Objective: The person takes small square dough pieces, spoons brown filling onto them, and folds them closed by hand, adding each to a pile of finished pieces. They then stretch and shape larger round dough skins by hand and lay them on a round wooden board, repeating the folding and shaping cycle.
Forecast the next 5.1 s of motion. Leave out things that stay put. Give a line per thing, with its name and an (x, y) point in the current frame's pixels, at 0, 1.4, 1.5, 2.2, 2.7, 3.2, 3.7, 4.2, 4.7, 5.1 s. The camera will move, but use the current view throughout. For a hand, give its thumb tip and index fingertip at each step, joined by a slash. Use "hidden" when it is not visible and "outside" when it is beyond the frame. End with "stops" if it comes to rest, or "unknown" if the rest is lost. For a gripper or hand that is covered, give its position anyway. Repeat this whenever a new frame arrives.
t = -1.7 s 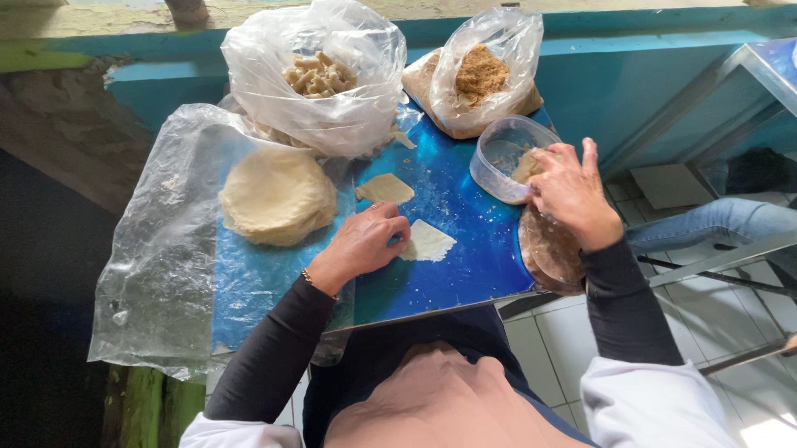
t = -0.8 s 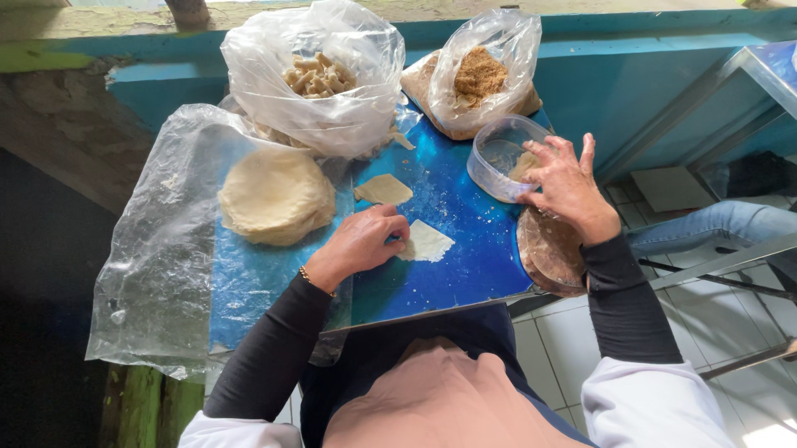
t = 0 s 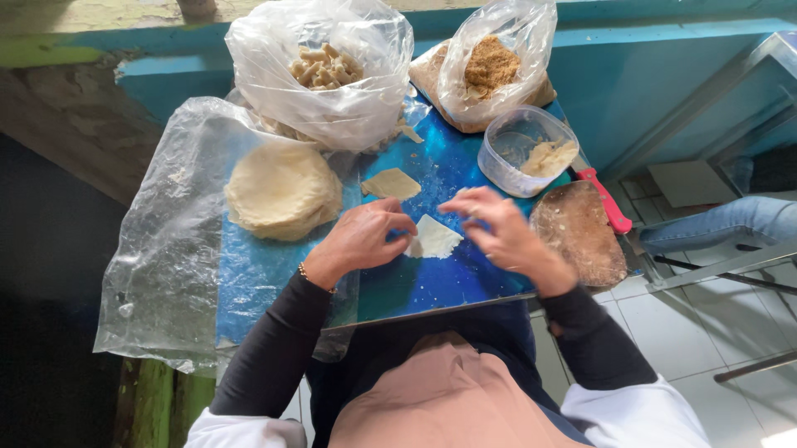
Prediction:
small plastic spoon: hidden hidden hidden (497, 79) (491, 91) (442, 221) (437, 229) (432, 232) (483, 140) (478, 86)
right hand: (469, 227)/(447, 208) (444, 90)/(458, 85) (447, 95)/(463, 89) (509, 49)/(505, 55) (516, 71)/(509, 76) (470, 204)/(459, 201) (471, 235)/(454, 225) (468, 249)/(449, 236) (519, 139)/(511, 134) (505, 56)/(499, 50)

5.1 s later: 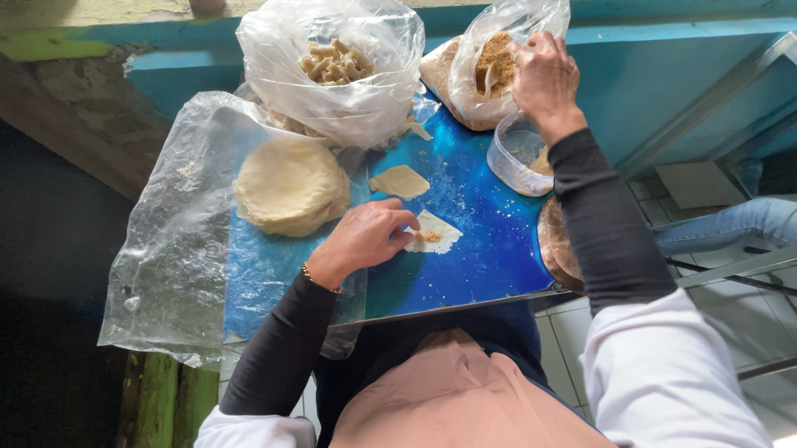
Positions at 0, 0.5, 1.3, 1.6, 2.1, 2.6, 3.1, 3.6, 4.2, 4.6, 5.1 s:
left hand: (408, 238)/(413, 231) (407, 244)/(397, 238) (419, 259)/(418, 242) (421, 260)/(417, 253) (419, 254)/(417, 251) (426, 278)/(426, 270) (430, 281)/(429, 273) (425, 265)/(422, 264) (427, 257)/(424, 255) (428, 266)/(423, 261) (427, 268)/(420, 261)
right hand: (515, 53)/(510, 47) (452, 235)/(459, 232) (436, 263)/(435, 236) (439, 261)/(431, 248) (438, 254)/(436, 247) (448, 281)/(438, 265) (451, 285)/(443, 269) (440, 262)/(442, 257) stops

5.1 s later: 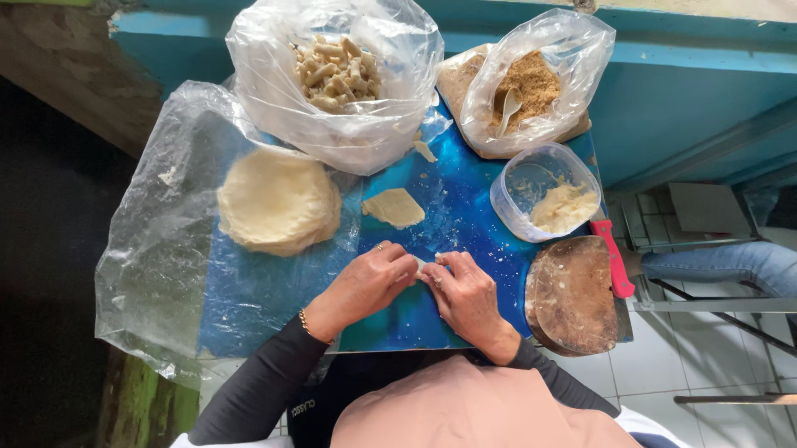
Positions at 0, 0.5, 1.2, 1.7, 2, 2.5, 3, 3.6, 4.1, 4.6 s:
small square dough piece: (421, 268) (416, 270) (418, 263) (426, 251) (422, 221) hidden hidden hidden hidden hidden
small square dough piece: (394, 208) (394, 208) (394, 208) (394, 208) (394, 208) (386, 198) (408, 183) (436, 263) stops
left hand: (413, 282)/(407, 275) (412, 276)/(406, 273) (414, 266)/(414, 253) (417, 254)/(412, 249) (408, 233)/(406, 239) (378, 214)/(379, 207) (390, 233)/(399, 214) (406, 263)/(408, 251) (407, 271)/(411, 264) (409, 270)/(411, 262)
right hand: (425, 278)/(428, 268) (422, 284)/(426, 273) (423, 272)/(423, 260) (424, 269)/(425, 245) (435, 229)/(430, 221) (393, 196)/(395, 184) (428, 172)/(427, 170) (467, 267)/(472, 233) (536, 221)/(545, 205) (531, 215)/(543, 205)

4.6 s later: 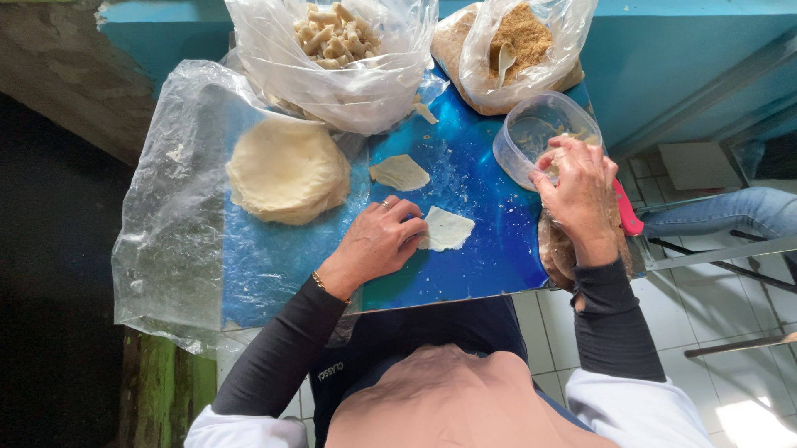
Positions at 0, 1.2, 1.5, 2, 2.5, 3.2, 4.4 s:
small plastic spoon: (503, 63) (503, 63) (507, 62) (513, 59) (518, 57) (524, 57) (503, 111)
right hand: (532, 175)/(543, 163) (504, 107)/(511, 78) (490, 63)/(514, 72) (496, 80)/(488, 68) (515, 48)/(517, 45) (537, 33)/(534, 32) (535, 103)/(532, 107)

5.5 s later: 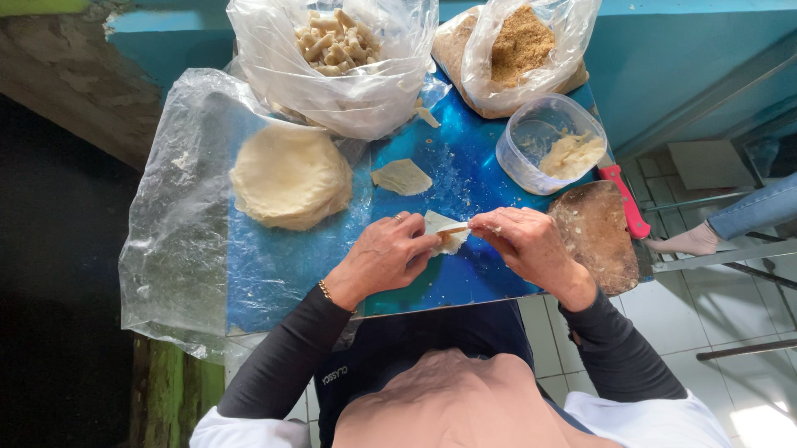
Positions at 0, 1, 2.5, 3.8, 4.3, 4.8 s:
small plastic spoon: (448, 228) (521, 68) stops
small square dough piece: (446, 235) (445, 234) (432, 223) (438, 229) (442, 228) (439, 210)
left hand: (426, 256)/(435, 245) (424, 244)/(414, 240) (428, 241)/(426, 236) (430, 235)/(429, 231) (429, 231)/(427, 229) (432, 218)/(434, 210)
right hand: (479, 232)/(476, 224) (484, 123)/(490, 118) (440, 240)/(440, 232) (446, 238)/(446, 230) (443, 237)/(446, 226) (445, 230)/(441, 209)

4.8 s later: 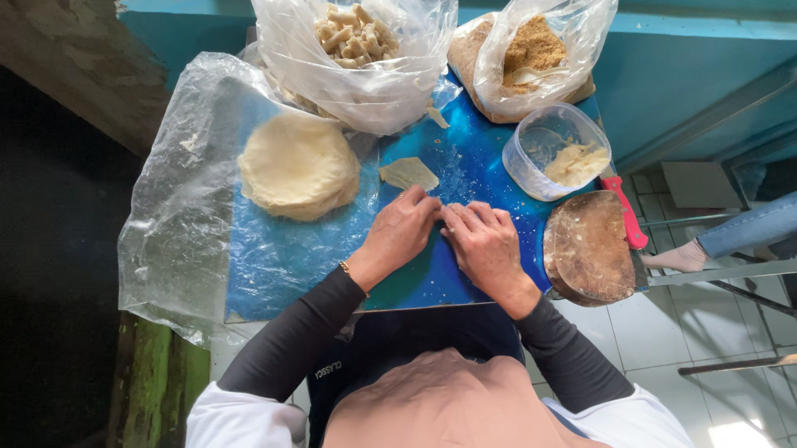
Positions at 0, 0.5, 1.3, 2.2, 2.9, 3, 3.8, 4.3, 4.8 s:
small square dough piece: (441, 212) (435, 87) hidden hidden hidden hidden hidden hidden hidden
small square dough piece: (410, 174) (417, 175) (431, 212) (435, 228) (435, 224) (434, 224) (439, 233) (446, 234) (447, 234)
left hand: (433, 219)/(436, 212) (405, 186)/(406, 183) (423, 242)/(427, 230) (429, 257)/(426, 251) (430, 257)/(431, 243) (430, 258)/(431, 242) (432, 259)/(432, 248) (437, 266)/(435, 231) (436, 263)/(435, 235)
right hand: (446, 231)/(443, 210) (448, 102)/(449, 93) (443, 202)/(440, 188) (438, 218)/(433, 207) (435, 198)/(434, 191) (443, 202)/(445, 195) (454, 234)/(463, 227) (560, 197)/(566, 186) (546, 200)/(555, 191)

